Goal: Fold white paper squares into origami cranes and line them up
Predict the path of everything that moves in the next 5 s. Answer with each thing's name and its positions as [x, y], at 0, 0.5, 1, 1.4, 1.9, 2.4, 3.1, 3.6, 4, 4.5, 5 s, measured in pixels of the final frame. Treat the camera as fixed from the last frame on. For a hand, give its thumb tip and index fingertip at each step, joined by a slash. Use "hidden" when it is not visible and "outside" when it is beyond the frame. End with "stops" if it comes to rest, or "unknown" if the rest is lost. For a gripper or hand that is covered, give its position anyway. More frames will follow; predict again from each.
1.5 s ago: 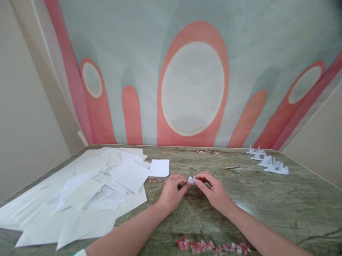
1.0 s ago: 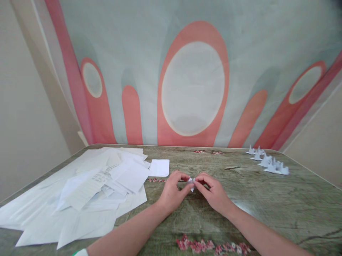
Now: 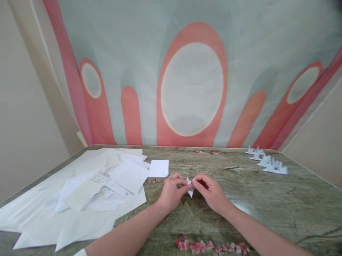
left hand: [192, 186]/[192, 189] [192, 185]/[191, 189] [191, 184]/[189, 188] [190, 182]/[188, 187] [188, 182]/[189, 185] [189, 182]/[189, 186] [189, 182]/[189, 185] [189, 181]/[191, 183] [188, 182]/[192, 174] [190, 183]/[193, 180] [189, 182]/[193, 180]
right hand: [194, 182]/[194, 186] [194, 183]/[194, 186] [196, 181]/[195, 185] [195, 181]/[195, 186] [192, 185]/[193, 187] [193, 184]/[195, 188] [194, 183]/[197, 187] [195, 183]/[196, 188] [194, 185]/[197, 191] stops

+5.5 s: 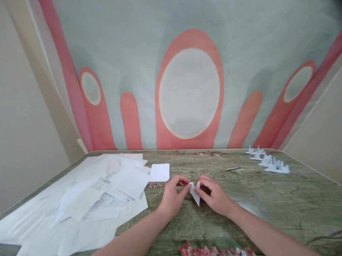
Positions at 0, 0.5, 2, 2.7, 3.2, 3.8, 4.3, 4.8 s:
white origami crane: [195, 193] [194, 192] [195, 190] [195, 190] [194, 189] [194, 187] [195, 186] [197, 184]
left hand: [189, 185]/[189, 185] [188, 185]/[189, 186] [190, 188]/[189, 190] [190, 194]/[191, 192] [190, 194]/[190, 191] [190, 193]/[189, 192] [189, 195]/[190, 193] [191, 195]/[194, 192]
right hand: [197, 189]/[200, 194] [197, 189]/[198, 193] [195, 186]/[198, 190] [197, 187]/[194, 186] [202, 189]/[199, 189] [199, 192]/[196, 192] [195, 193]/[198, 190] [196, 189]/[199, 189]

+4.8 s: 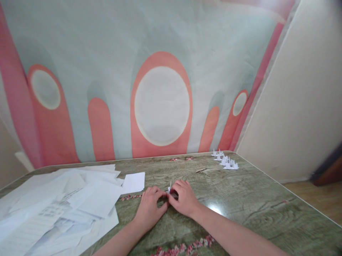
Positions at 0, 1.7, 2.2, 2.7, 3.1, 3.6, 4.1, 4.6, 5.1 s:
white origami crane: [169, 190] [204, 154] stops
left hand: [165, 202]/[168, 198] [167, 202]/[171, 200] [168, 201]/[172, 200] [168, 202]/[171, 200] [167, 202]/[172, 201] [160, 199]/[164, 194] [146, 193]/[139, 180] [146, 190]/[142, 182] [142, 186]/[140, 189]
right hand: [170, 195]/[173, 195] [205, 158]/[208, 155] unknown

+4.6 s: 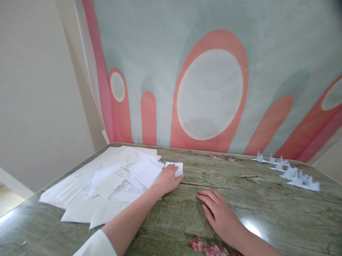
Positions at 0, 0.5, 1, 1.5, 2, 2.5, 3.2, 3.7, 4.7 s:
white paper square: hidden [174, 170] [175, 169] [204, 182] [209, 203] [211, 202] [211, 204] [211, 203] [214, 208]
left hand: [184, 176]/[179, 168] [180, 172]/[178, 174] [178, 167]/[176, 170] [200, 186]/[198, 187] [200, 210]/[205, 208] [204, 206]/[205, 213] [208, 224]/[212, 204] outside/[223, 215] [211, 236]/[219, 222]

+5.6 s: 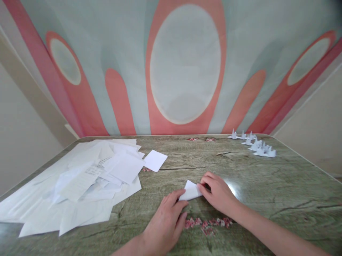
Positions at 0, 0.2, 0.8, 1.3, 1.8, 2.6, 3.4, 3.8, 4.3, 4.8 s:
left hand: [183, 215]/[191, 207] [181, 218]/[188, 209] [187, 211]/[192, 203] [185, 208]/[191, 198] [183, 206]/[189, 197] [181, 200]/[188, 193] stops
right hand: [200, 185]/[203, 191] [200, 187]/[203, 193] [200, 190]/[204, 196] [199, 189]/[204, 196] [199, 189]/[201, 192] [196, 195]/[190, 189] stops

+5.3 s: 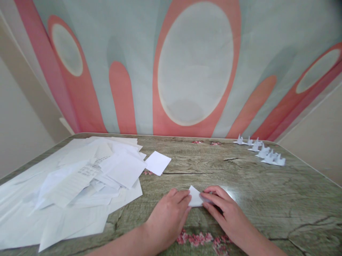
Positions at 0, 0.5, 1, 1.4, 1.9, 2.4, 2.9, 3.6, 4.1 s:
left hand: [189, 208]/[195, 201] [189, 209]/[194, 200] [192, 213]/[193, 200] [195, 217]/[193, 199] [196, 217]/[194, 198] [199, 228]/[196, 207] stops
right hand: [207, 203]/[200, 198] [207, 212]/[197, 201] [204, 223]/[195, 203] [203, 223]/[194, 201] [202, 219]/[195, 204] [202, 217]/[195, 202] [201, 217]/[196, 202] [211, 218]/[213, 203] [208, 210]/[198, 201]

